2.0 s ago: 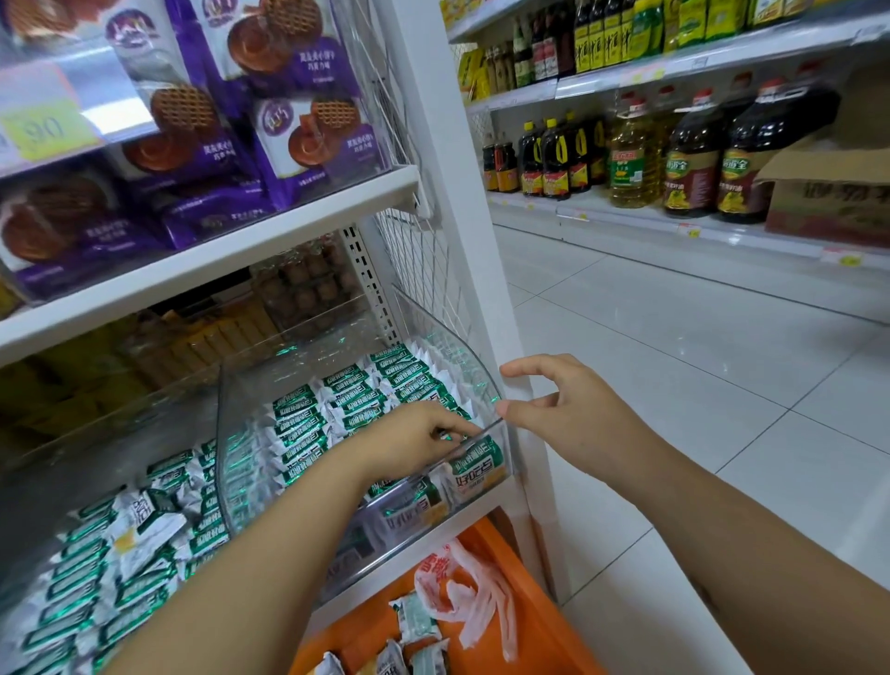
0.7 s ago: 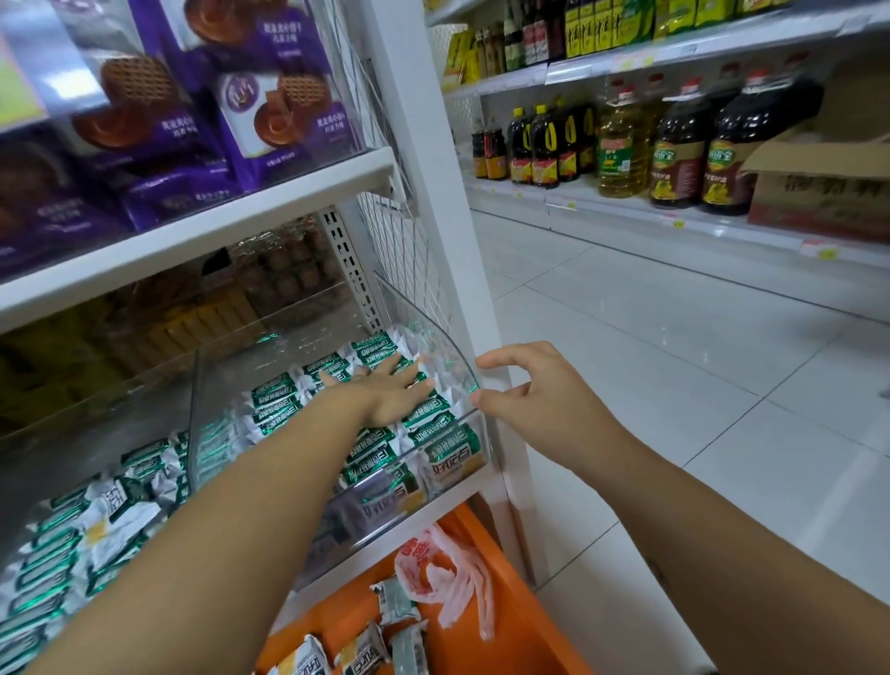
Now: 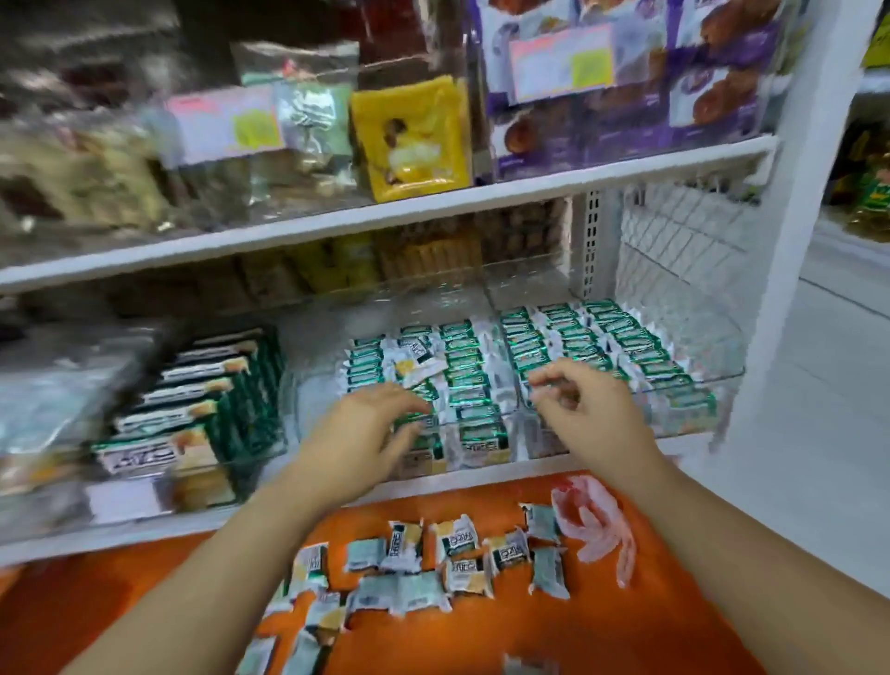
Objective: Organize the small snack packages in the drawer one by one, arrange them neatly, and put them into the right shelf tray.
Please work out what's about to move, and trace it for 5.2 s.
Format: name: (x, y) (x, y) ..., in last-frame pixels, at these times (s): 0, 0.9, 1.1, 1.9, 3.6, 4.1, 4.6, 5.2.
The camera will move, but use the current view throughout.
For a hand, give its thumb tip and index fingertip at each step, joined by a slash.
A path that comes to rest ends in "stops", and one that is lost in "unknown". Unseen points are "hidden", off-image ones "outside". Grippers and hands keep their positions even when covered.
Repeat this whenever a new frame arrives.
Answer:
small green-white snack packet: (421, 365) (391, 362) (372, 331) (353, 326) stops
bunch of small snack packets: hidden hidden hidden hidden (298, 629) (316, 650) outside outside
left hand: (420, 425)/(425, 416) (316, 397)/(328, 384) (293, 366)/(300, 349) (291, 357)/(297, 340) (261, 660)/(275, 596) outside/(306, 614) outside/(313, 633) outside/(310, 658)
right hand: (535, 393)/(522, 382) (395, 373)/(397, 340) (380, 337)/(375, 311) (364, 333)/(350, 300) (320, 627)/(336, 570) (317, 662)/(344, 613) outside/(365, 650) outside/(353, 663)

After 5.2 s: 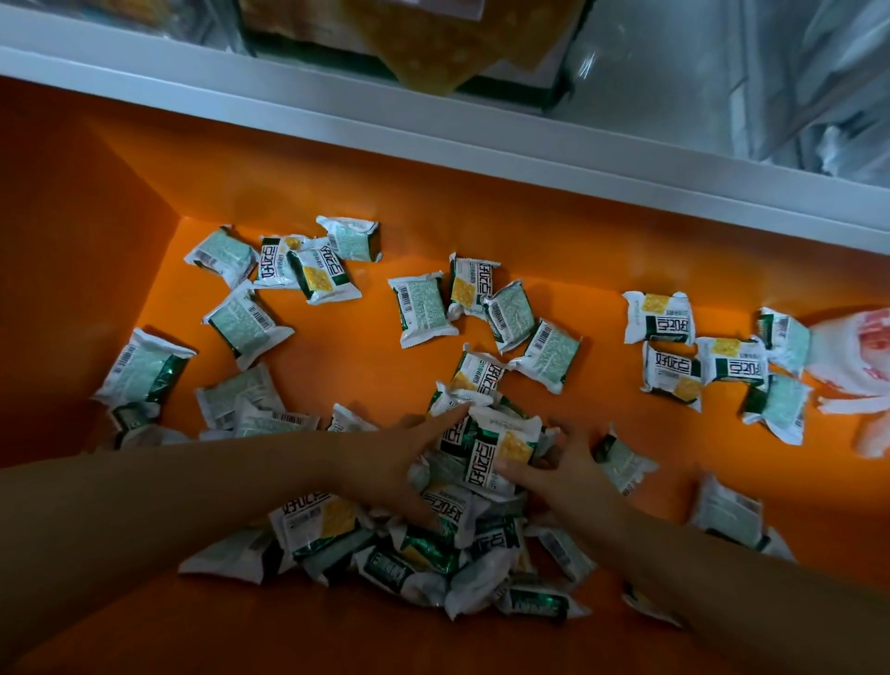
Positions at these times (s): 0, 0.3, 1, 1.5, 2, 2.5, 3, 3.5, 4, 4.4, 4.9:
bunch of small snack packets: (480, 452) (484, 450) (479, 431) (480, 401) (567, 393) hidden hidden outside hidden hidden hidden
left hand: (440, 518)/(466, 400) (435, 472)/(475, 405) (467, 493)/(458, 388) (472, 444)/(461, 355) (561, 463)/(534, 303) unknown
right hand: (491, 459)/(525, 426) (498, 454)/(534, 419) (483, 423)/(522, 394) (486, 387)/(522, 361) (603, 387)/(609, 325) unknown

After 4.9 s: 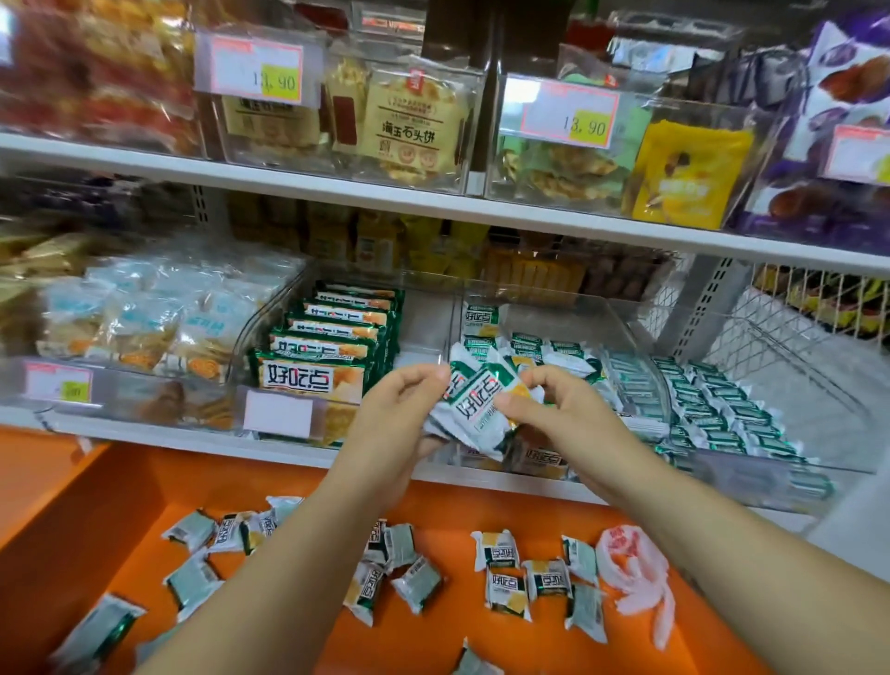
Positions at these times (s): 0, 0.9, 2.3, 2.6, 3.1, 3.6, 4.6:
small green-white snack packet: (487, 402) (542, 320) (466, 326) (466, 326) (466, 326) hidden hidden
small green-white snack packet: hidden hidden (497, 351) (498, 355) (490, 350) (474, 334) (469, 338)
left hand: (453, 370)/(458, 375) (484, 326)/(478, 297) (461, 331)/(463, 305) (461, 332)/(463, 305) (460, 332)/(460, 305) stops
right hand: (484, 393)/(500, 392) (536, 332)/(548, 303) (490, 315)/(483, 300) (512, 382)/(505, 341) (497, 370)/(496, 324) (478, 341)/(476, 321) (532, 362)/(516, 353)

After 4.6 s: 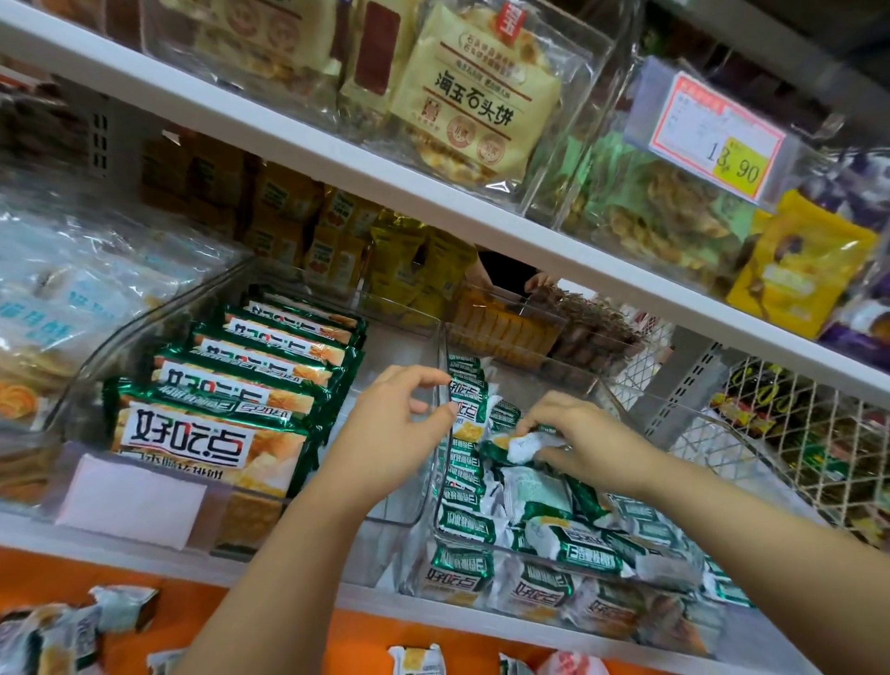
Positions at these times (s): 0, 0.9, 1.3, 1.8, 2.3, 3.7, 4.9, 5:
small green-white snack packet: (521, 448) (468, 428) (469, 427) (469, 427) (469, 427) hidden hidden hidden
small green-white snack packet: (537, 495) (537, 495) (537, 492) (517, 458) (517, 450) (472, 446) hidden hidden
left hand: (455, 396)/(454, 372) (454, 394)/(455, 372) (454, 394)/(454, 372) (454, 394)/(453, 371) (454, 394)/(454, 372) (456, 394)/(456, 374) (522, 417)/(525, 388) (516, 418)/(517, 395)
right hand: (529, 450)/(510, 435) (474, 432)/(474, 413) (538, 513)/(507, 475) (515, 473)/(519, 447) (522, 442)/(514, 422) (461, 456)/(477, 420) (552, 420)/(552, 394) (539, 430)/(547, 366)

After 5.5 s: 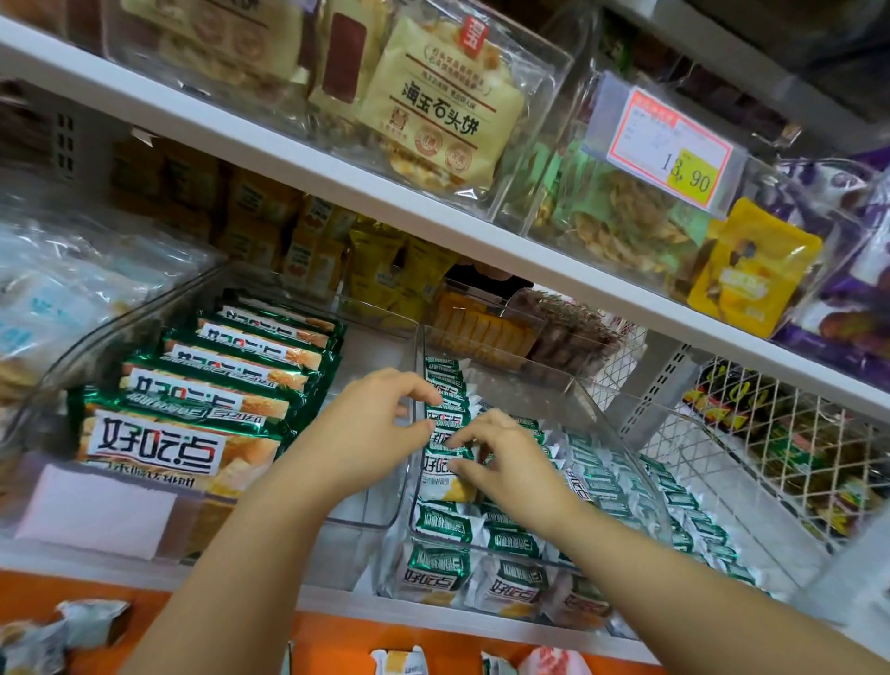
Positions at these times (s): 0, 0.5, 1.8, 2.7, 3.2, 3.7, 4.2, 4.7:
small green-white snack packet: (562, 488) (560, 481) (459, 489) hidden hidden hidden hidden hidden
small green-white snack packet: (548, 544) (548, 544) hidden (470, 462) (445, 495) stops
small green-white snack packet: hidden hidden hidden hidden hidden (601, 551) (593, 502) (535, 426)
left hand: (439, 418)/(452, 400) (436, 417)/(450, 404) (440, 408)/(449, 388) (440, 413)/(448, 400) (440, 414)/(448, 402) (440, 414)/(447, 406) (441, 421)/(447, 403) (522, 440)/(526, 408)
right hand: (444, 458)/(442, 438) (541, 479)/(549, 444) (480, 484)/(475, 471) (453, 475)/(458, 436) (436, 476)/(435, 459) (594, 544)/(576, 502) (582, 523)/(563, 453) (525, 422)/(524, 416)

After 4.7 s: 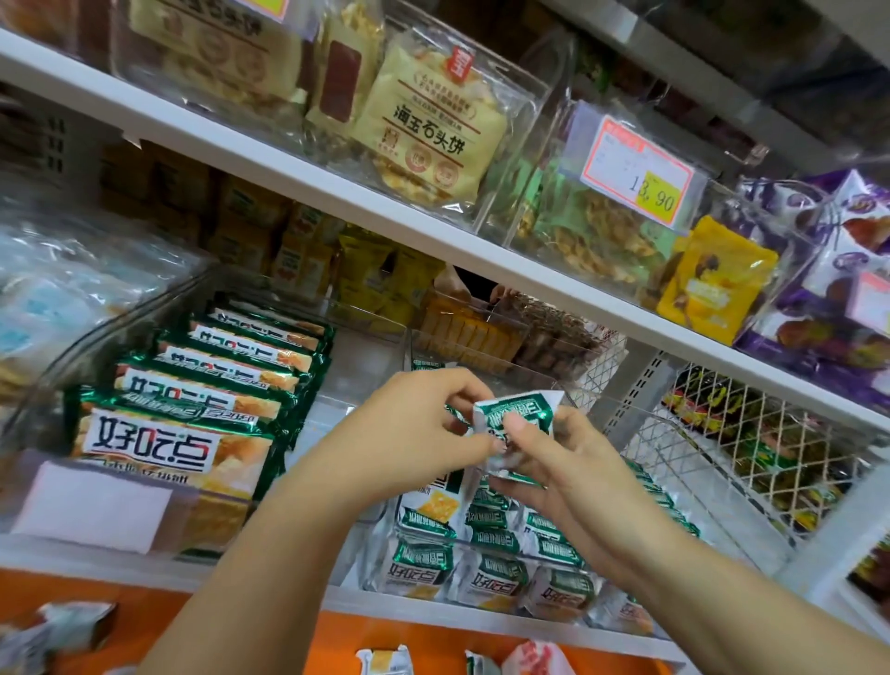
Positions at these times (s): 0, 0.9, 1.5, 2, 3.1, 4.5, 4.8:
small green-white snack packet: (516, 425) (433, 508) stops
left hand: (503, 438)/(508, 408) (414, 430)/(422, 402) (404, 482)/(424, 471) outside outside outside outside
right hand: (506, 421)/(506, 416) (430, 518)/(424, 483) (449, 590)/(436, 588) outside outside outside outside

